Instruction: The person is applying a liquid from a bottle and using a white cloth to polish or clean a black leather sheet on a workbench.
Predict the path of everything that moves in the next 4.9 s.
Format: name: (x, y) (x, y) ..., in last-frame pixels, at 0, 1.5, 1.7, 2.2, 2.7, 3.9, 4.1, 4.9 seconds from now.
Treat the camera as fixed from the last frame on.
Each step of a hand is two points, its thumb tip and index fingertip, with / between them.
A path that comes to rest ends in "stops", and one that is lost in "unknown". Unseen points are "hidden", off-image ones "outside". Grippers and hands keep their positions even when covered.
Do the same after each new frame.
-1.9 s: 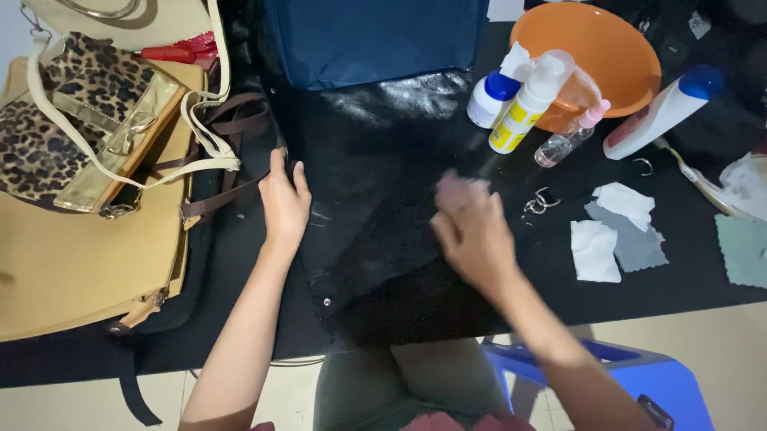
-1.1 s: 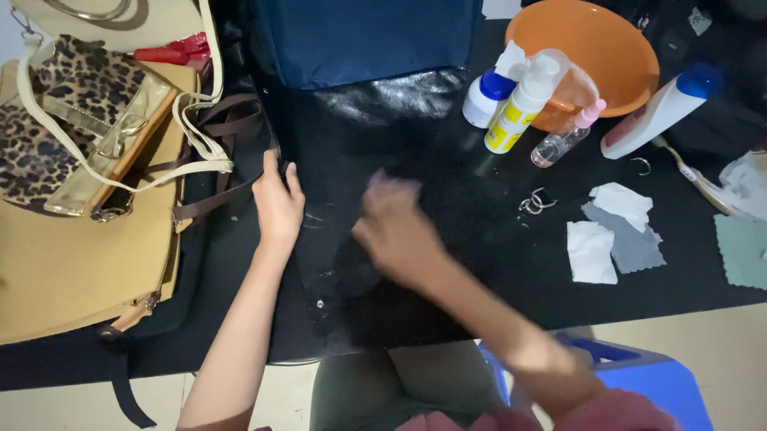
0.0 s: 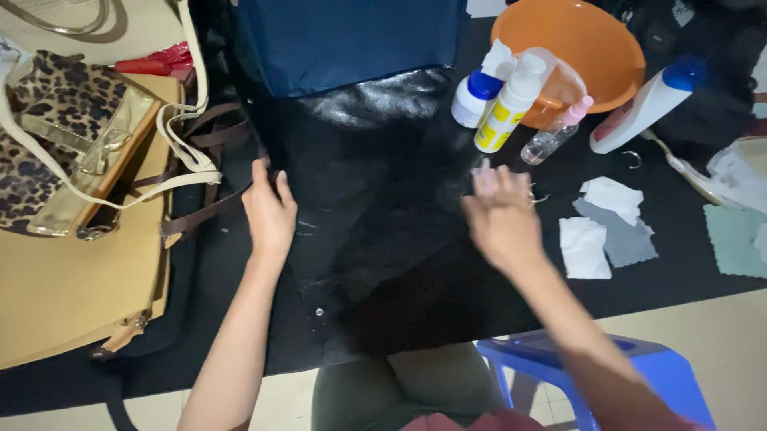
mauve cloth: (487, 176) (621, 232) stops
small white polishing cloth: (497, 59) (497, 59) (497, 59) outside (328, 279) (387, 219) (350, 284) (451, 187)
right hand: (457, 206)/(470, 178) (597, 14)/(586, 20) (509, 45)/(520, 63) outside (332, 303)/(318, 286) (366, 255)/(375, 224) (351, 318)/(350, 276) (423, 215)/(430, 186)

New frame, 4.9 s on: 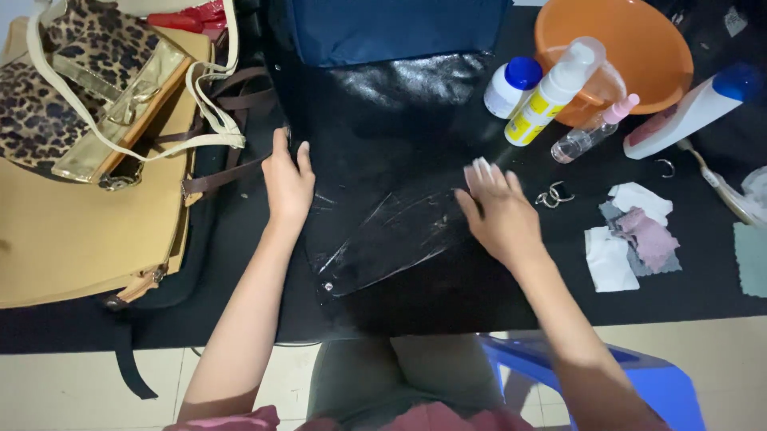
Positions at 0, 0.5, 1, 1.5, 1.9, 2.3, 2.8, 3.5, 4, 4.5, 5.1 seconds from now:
small white polishing cloth: (481, 172) (450, 161) (513, 180) (507, 184) (381, 232) (434, 216) (448, 206) (472, 180) (481, 178) (415, 227) (426, 198)
right hand: (447, 199)/(457, 170) (429, 194)/(429, 166) (481, 207)/(497, 187) (485, 215)/(479, 187) (362, 264)/(361, 233) (417, 250)/(421, 217) (425, 239)/(441, 204) (429, 207)/(453, 178) (434, 206)/(460, 175) (383, 274)/(393, 224) (407, 234)/(413, 200)

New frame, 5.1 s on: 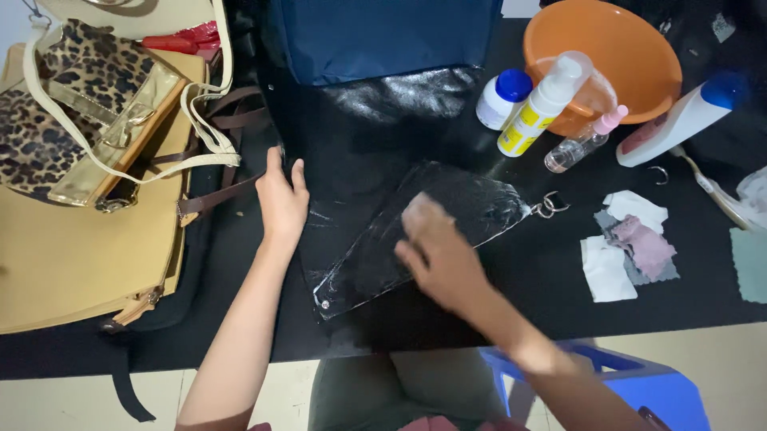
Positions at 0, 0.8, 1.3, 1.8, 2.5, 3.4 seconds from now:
small white polishing cloth: (421, 212) (470, 183) (446, 180) (496, 191) (433, 217) (472, 192)
right hand: (403, 248)/(408, 213) (432, 209)/(449, 178) (406, 210)/(430, 177) (441, 217)/(478, 183) (402, 259)/(417, 221) (441, 227)/(455, 191)

